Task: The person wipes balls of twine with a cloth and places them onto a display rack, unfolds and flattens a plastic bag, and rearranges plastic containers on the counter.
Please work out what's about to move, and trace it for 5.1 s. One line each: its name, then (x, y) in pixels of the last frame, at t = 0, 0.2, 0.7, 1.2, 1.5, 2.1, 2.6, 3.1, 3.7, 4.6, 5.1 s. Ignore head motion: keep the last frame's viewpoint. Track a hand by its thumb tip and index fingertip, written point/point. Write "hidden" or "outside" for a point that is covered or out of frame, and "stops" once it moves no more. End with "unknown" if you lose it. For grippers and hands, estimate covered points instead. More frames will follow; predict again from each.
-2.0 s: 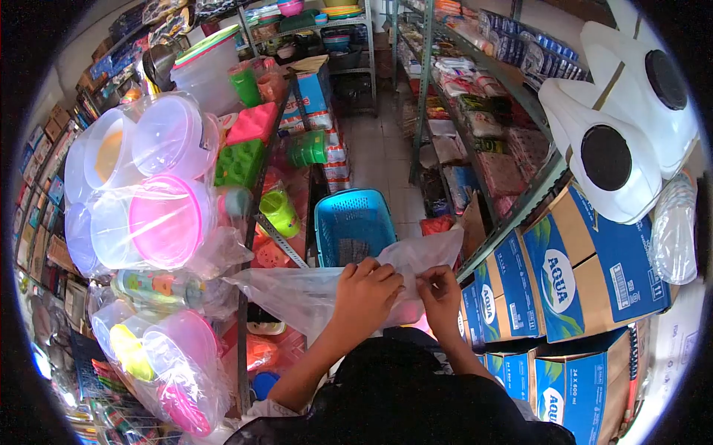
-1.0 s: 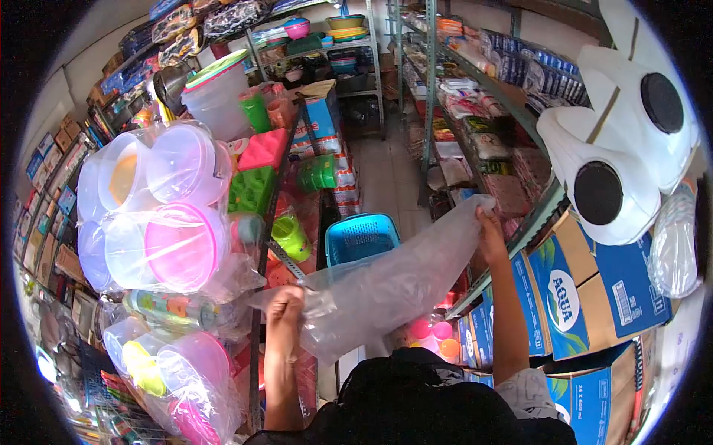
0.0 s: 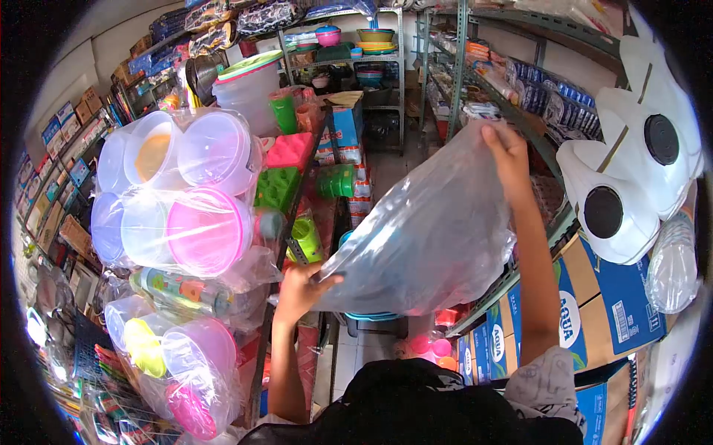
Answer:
large translucent plastic bag: (423, 239) (414, 238) (352, 204) (391, 300) (387, 309) (378, 279) (382, 282) (383, 274) (385, 283) (396, 291) (400, 288)
left hand: (340, 282)/(326, 273) (309, 294)/(295, 286) (204, 281)/(200, 280) (302, 363)/(301, 361) (307, 334)/(309, 333) (307, 288)/(315, 294) (328, 309)/(328, 315) (324, 315)/(325, 319) (322, 315)/(322, 316) (341, 300)/(337, 306) (343, 314)/(347, 317)
right hand: (485, 130)/(477, 133) (484, 111)/(479, 113) (525, 84)/(515, 77) (507, 274)/(504, 278) (488, 272)/(487, 273) (451, 261)/(450, 256) (444, 251)/(447, 253) (442, 245)/(442, 244) (460, 257)/(456, 262) (468, 275)/(467, 279) (461, 284)/(454, 286)

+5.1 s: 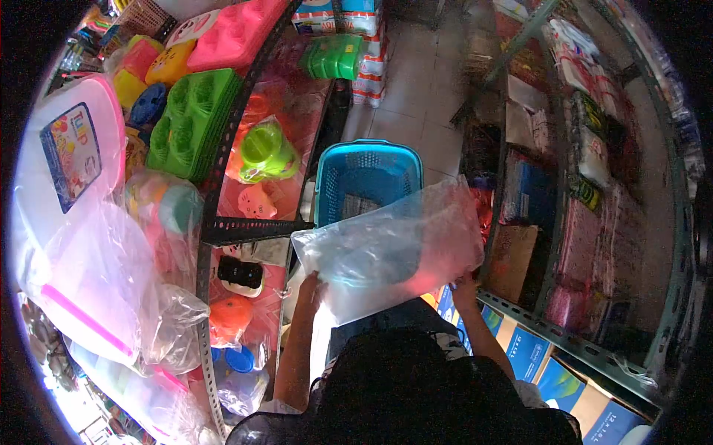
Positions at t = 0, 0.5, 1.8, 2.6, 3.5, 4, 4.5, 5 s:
large translucent plastic bag: (393, 250) (413, 243) (405, 187) (369, 239) (368, 264) (377, 276) (376, 283) (380, 290)
left hand: (313, 273)/(318, 274) (309, 273)/(306, 272) (350, 176)/(362, 166) (337, 272)/(330, 276) (348, 297)/(348, 278) (352, 309)/(372, 293) (315, 315)/(300, 273) (337, 305)/(348, 297)
right hand: (471, 271)/(462, 265) (473, 232)/(468, 221) (514, 157)/(477, 160) (433, 264)/(431, 260) (425, 291)/(417, 278) (424, 292)/(427, 265) (428, 288)/(415, 280) (427, 293)/(412, 282)

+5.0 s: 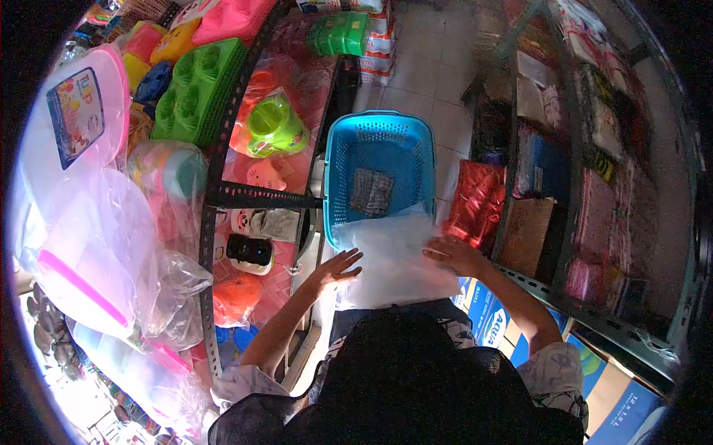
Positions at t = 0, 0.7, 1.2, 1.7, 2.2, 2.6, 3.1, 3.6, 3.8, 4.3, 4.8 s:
large translucent plastic bag: (393, 260) (389, 265) (385, 236) (384, 233) (388, 221) (364, 206) (293, 371) (268, 436) (267, 430) (265, 428) (277, 441)
left hand: (348, 277)/(360, 268) (344, 286)/(349, 276) (342, 256)/(340, 259) (349, 240)/(332, 235) (373, 243)/(377, 223) (353, 240)/(351, 219) (289, 365)/(243, 359) (234, 427)/(243, 408) (217, 414)/(248, 396) (246, 434)/(213, 392) (250, 427)/(235, 393)
right hand: (441, 264)/(426, 252) (438, 260)/(428, 250) (430, 239)/(432, 241) (427, 227)/(437, 233) (428, 219)/(428, 222) (403, 255)/(391, 243) (336, 402)/(310, 405) outside outside (316, 441)/outside outside

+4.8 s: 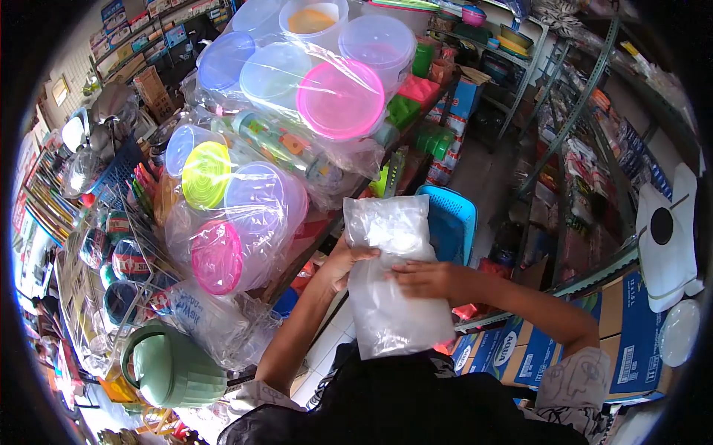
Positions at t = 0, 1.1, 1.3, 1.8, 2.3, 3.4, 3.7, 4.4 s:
large translucent plastic bag: (396, 273) (392, 269) (393, 266) (405, 256) (397, 245) (414, 278) (407, 251) (351, 244)
left hand: (379, 250)/(377, 227) (377, 250)/(378, 249) (375, 247)/(378, 249) (387, 280)/(380, 260) (360, 234)/(369, 232) (392, 253)/(368, 206) (388, 245)/(374, 210) (325, 263)/(307, 222)
right hand: (424, 304)/(396, 295) (420, 259)/(405, 266) (418, 264)/(408, 264) (428, 258)/(419, 254) (470, 252)/(439, 245) (444, 303)/(416, 298) (414, 253)/(407, 245) (345, 222)/(322, 193)

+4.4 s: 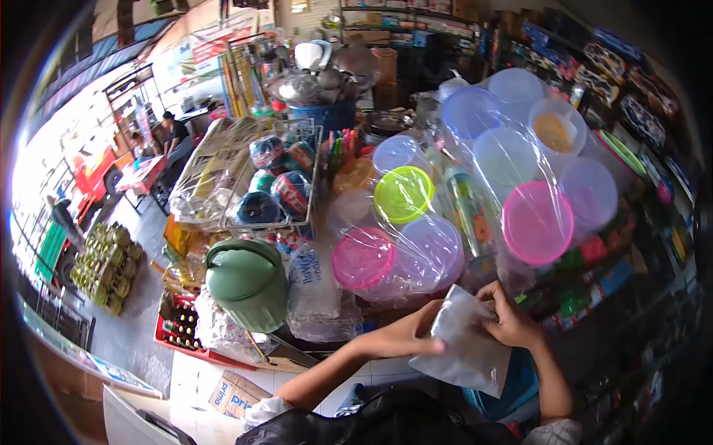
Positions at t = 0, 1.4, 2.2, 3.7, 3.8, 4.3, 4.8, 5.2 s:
large translucent plastic bag: (466, 343) (465, 332) (484, 348) (484, 346) (482, 348) (461, 303) (419, 293) (264, 282)
left hand: (445, 343)/(453, 302) (464, 359)/(448, 319) (479, 350)/(469, 320) (461, 335)/(461, 325) (455, 327)/(463, 320) (452, 334)/(419, 325) (379, 373)/(357, 320) (241, 288)/(212, 245)
right hand: (475, 324)/(478, 292) (480, 344)/(477, 300) (496, 341)/(501, 329) (511, 345)/(504, 347) (511, 353)/(504, 354) (513, 358)/(517, 293) (416, 287)/(411, 270) (274, 257)/(256, 265)

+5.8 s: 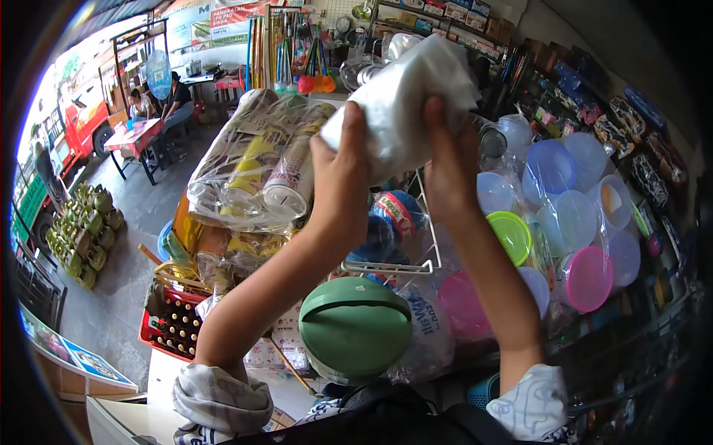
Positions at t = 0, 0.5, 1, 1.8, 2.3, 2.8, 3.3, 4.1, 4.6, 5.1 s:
large translucent plastic bag: (399, 106) (391, 125) (383, 133) (372, 133) (380, 137) (388, 138) (382, 136) (551, 201) hidden hidden
left hand: (355, 116)/(348, 123) (222, 254)/(223, 246) (215, 322)/(214, 316) unknown
right hand: (438, 104)/(435, 89) (405, 122)/(409, 113) (394, 137)/(397, 124) (363, 125)/(389, 122) (370, 126)/(393, 124) (382, 131)/(393, 125) (385, 126)/(391, 120) (595, 371)/(597, 353) (610, 395)/(610, 379) (523, 399)/(510, 390)

